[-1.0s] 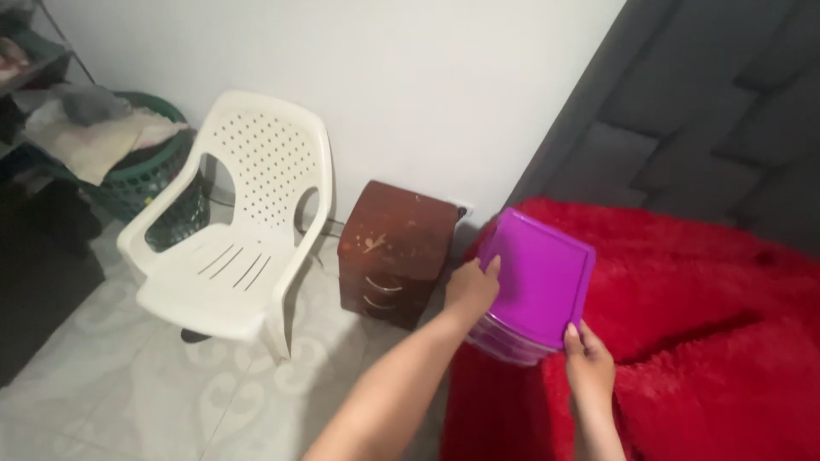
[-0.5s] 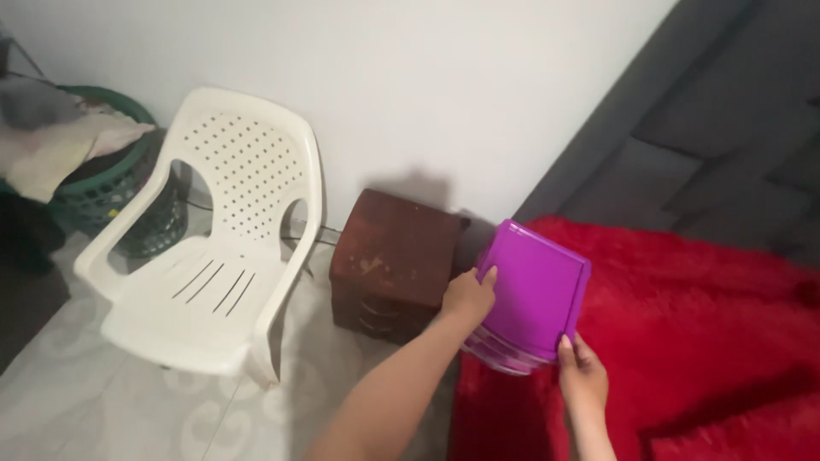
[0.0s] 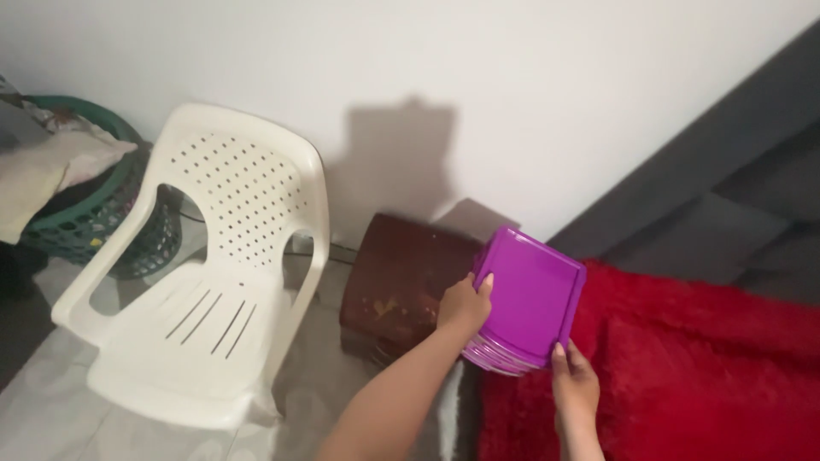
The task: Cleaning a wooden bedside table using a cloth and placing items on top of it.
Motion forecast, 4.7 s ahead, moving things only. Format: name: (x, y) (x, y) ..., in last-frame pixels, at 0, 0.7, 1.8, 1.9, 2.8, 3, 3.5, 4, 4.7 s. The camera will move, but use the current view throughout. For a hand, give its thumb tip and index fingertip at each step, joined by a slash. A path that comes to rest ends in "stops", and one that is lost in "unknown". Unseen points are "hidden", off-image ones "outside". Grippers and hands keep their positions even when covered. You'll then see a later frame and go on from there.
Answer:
purple plastic drawer organizer: (523, 302) (486, 257) (464, 243) (463, 247) (470, 242) (469, 243) (470, 242) (465, 238) (462, 232)
left hand: (490, 277)/(470, 274) (452, 239)/(437, 241) (436, 234)/(425, 235) (436, 238)/(424, 240) (443, 234)/(431, 236) (444, 234)/(431, 236) (457, 243)/(439, 217) (462, 254)/(447, 228) (455, 254)/(451, 232)
right hand: (559, 345)/(562, 335) (514, 290)/(518, 285) (494, 270)/(496, 263) (493, 269)/(496, 262) (494, 267)/(494, 261) (494, 268)/(495, 262) (495, 268)/(499, 262) (473, 258)/(494, 243) (460, 261)/(474, 244)

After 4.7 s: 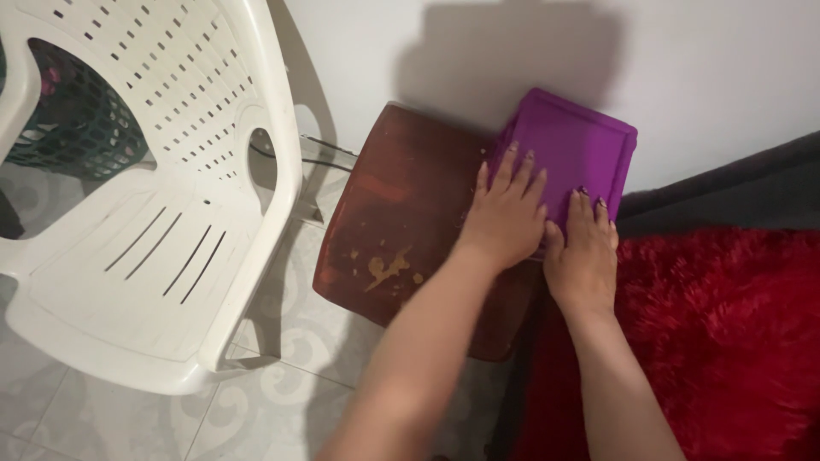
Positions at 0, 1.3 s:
left hand: (543, 209)/(539, 167) (520, 258)/(531, 189)

